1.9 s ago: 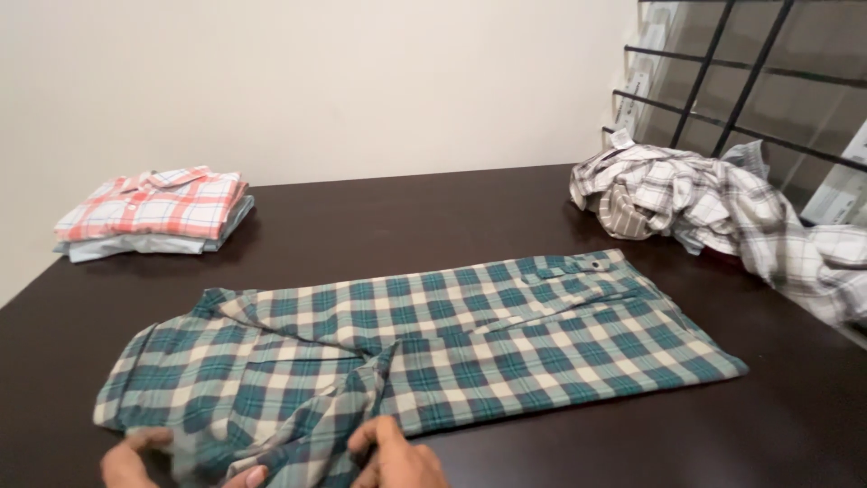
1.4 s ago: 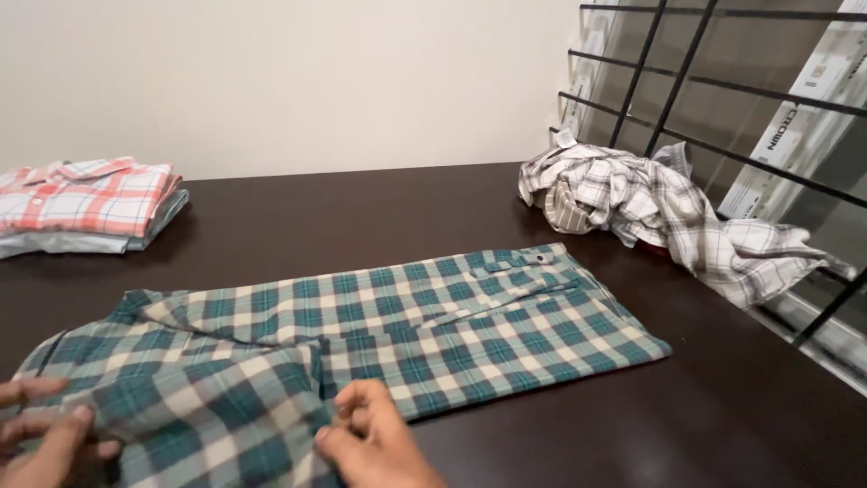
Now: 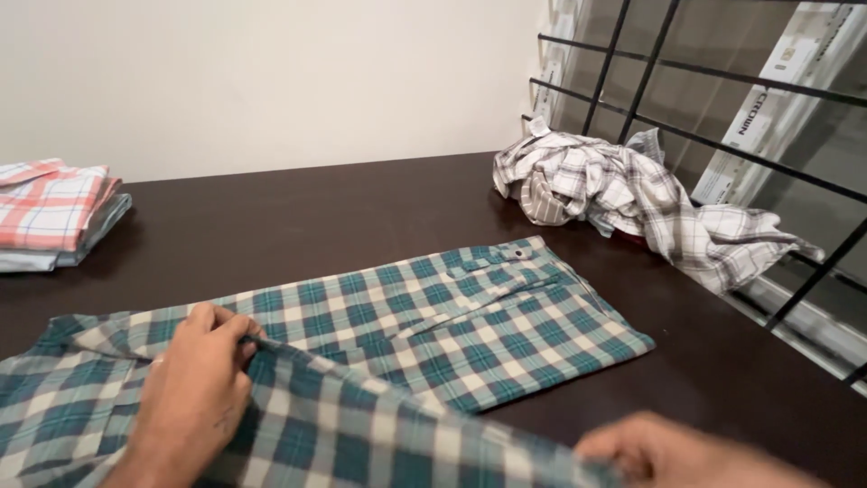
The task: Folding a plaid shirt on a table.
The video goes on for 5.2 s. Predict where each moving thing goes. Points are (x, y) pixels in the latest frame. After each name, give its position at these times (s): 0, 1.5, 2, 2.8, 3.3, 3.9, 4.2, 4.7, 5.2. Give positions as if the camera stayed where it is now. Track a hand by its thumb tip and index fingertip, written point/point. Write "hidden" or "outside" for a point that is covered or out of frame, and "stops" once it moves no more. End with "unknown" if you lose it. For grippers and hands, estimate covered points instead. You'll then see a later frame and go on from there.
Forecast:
green and cream plaid shirt: (305, 359) (305, 378) (301, 382) (310, 384) (308, 381) (293, 379) (293, 382) (294, 380) (291, 387)
left hand: (246, 350)/(251, 341) (152, 379)/(128, 385) outside/(134, 446) outside outside (292, 442)/(287, 365) (167, 480)/(168, 409) (80, 485)/(52, 476) (77, 470)/(61, 429)
right hand: outside/(596, 464) (560, 299)/(560, 306) (554, 316)/(578, 298) (556, 325)/(587, 303) (564, 320)/(589, 307) (417, 377)/(419, 321) (481, 354)/(484, 300) (296, 409)/(294, 345) (200, 450)/(205, 375)

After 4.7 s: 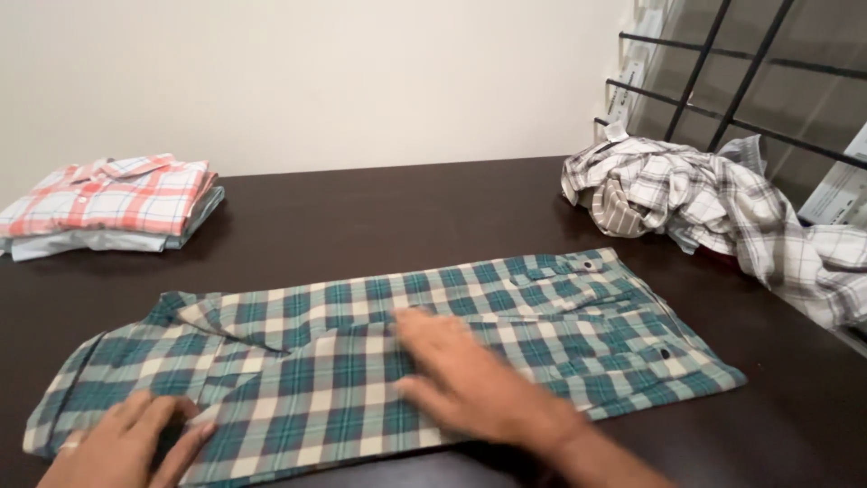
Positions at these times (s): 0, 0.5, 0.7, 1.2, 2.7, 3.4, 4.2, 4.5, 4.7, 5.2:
green and cream plaid shirt: (382, 363) (380, 368) (385, 363) (402, 363) stops
left hand: (199, 435)/(176, 424) (202, 421)/(189, 383) (359, 357)/(338, 315) (287, 357)/(241, 312) (413, 347)/(376, 301) (377, 370)/(366, 326) (389, 432)/(361, 352) (329, 435)/(308, 361) (274, 444)/(256, 367) (294, 387)/(265, 334)
right hand: (399, 388)/(394, 328) (317, 416)/(315, 348) (371, 351)/(371, 309) (532, 311)/(523, 277) (505, 309)/(502, 278) (477, 349)/(470, 309) (559, 362)/(553, 308) (566, 359)/(558, 308) (564, 359)/(555, 306) (450, 341)/(450, 305)

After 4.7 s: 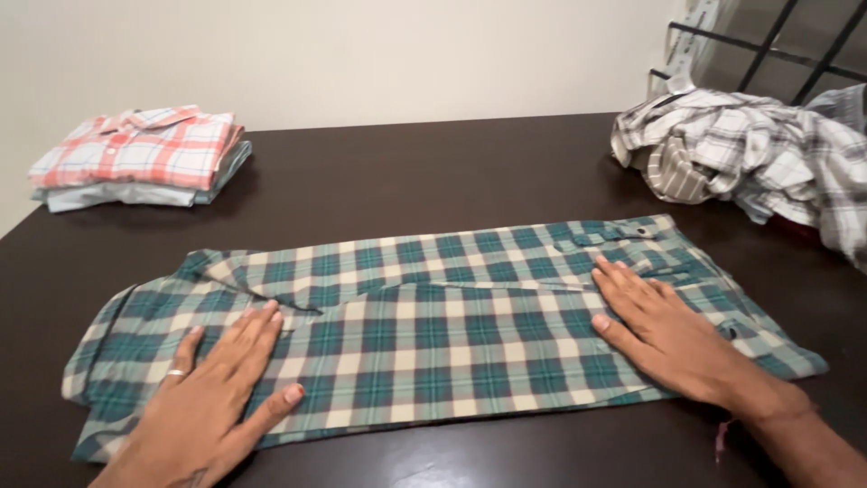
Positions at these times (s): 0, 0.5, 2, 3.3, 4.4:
green and cream plaid shirt: (423, 332) (423, 332) (423, 332) (423, 332) (447, 328)
left hand: (290, 391)/(273, 313) (310, 335)/(282, 281) (321, 360)/(349, 314) (427, 382)/(409, 312) (445, 285)/(440, 281)
right hand: (602, 326)/(595, 268) (477, 298)/(479, 261) (578, 271)/(584, 233) (491, 331)/(480, 275) (717, 273)/(717, 279)

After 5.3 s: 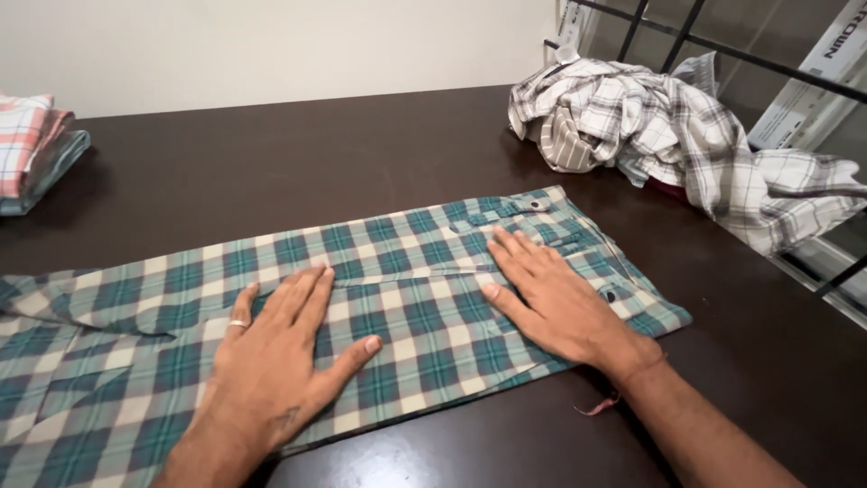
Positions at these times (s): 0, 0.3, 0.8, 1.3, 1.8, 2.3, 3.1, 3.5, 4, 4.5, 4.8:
green and cream plaid shirt: (318, 336) (318, 336) (318, 336) (318, 336) (318, 336) (318, 336) (242, 353) (237, 349) (235, 342) (230, 345) (217, 352)
left hand: (371, 342)/(325, 269) (331, 339)/(284, 271) (248, 369)/(203, 300) (157, 408)/(103, 341) outside (253, 375)/(217, 298) (271, 359)/(223, 299) (377, 281)/(332, 235) (352, 237)/(336, 227) (324, 240)/(350, 238) (294, 236)/(360, 227)
right hand: (489, 291)/(495, 241) (489, 288)/(500, 240) (483, 293)/(496, 241) (420, 295)/(435, 241) (415, 299)/(424, 244) (298, 341)/(298, 281) (489, 224)/(530, 229) (472, 222)/(512, 214) (484, 199)/(510, 186) (392, 190)/(421, 181) (322, 239)/(360, 237)

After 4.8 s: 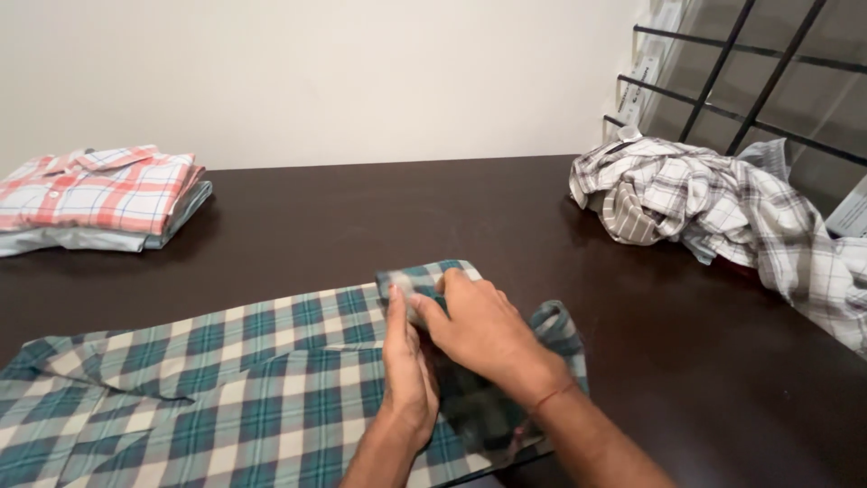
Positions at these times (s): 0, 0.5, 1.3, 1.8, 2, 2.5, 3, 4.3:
green and cream plaid shirt: (309, 390) (318, 387) (323, 402) (332, 395) (329, 390) (316, 397) (323, 393) (315, 390)
left hand: (395, 292)/(446, 287) (442, 337)/(441, 291) (553, 460)/(491, 352) (507, 431)/(509, 410) (456, 426)/(466, 394) (443, 350)/(394, 317) (457, 310)/(430, 261) (449, 370)/(437, 329)
right hand: (421, 298)/(450, 298) (473, 297)/(482, 325) (482, 345)/(492, 367) (491, 342)/(498, 356) (498, 356)/(504, 356) (480, 463)/(473, 418) (475, 418)/(470, 386) (482, 411)/(490, 339)

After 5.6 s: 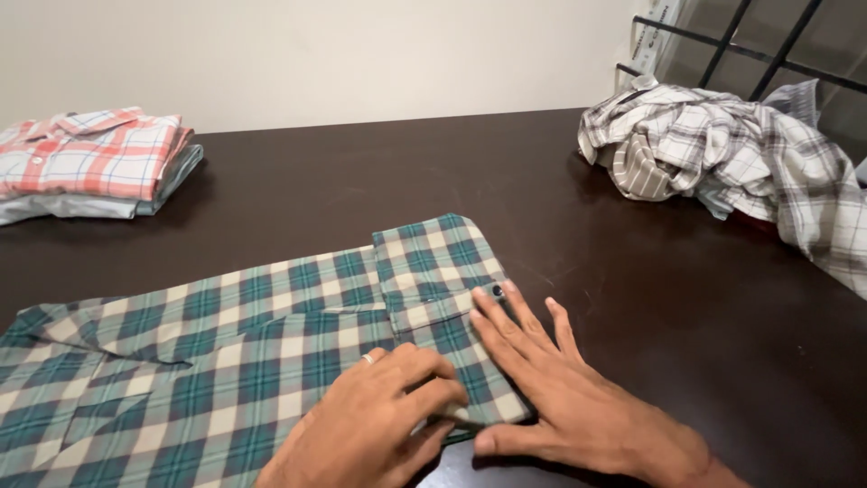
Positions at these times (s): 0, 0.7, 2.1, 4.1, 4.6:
left hand: (454, 432)/(454, 405) (402, 305)/(374, 295) (454, 310)/(428, 301) unknown
right hand: (477, 433)/(479, 313) (417, 438)/(425, 350) (466, 334)/(470, 285) (453, 343)/(444, 298) (449, 341)/(441, 297)

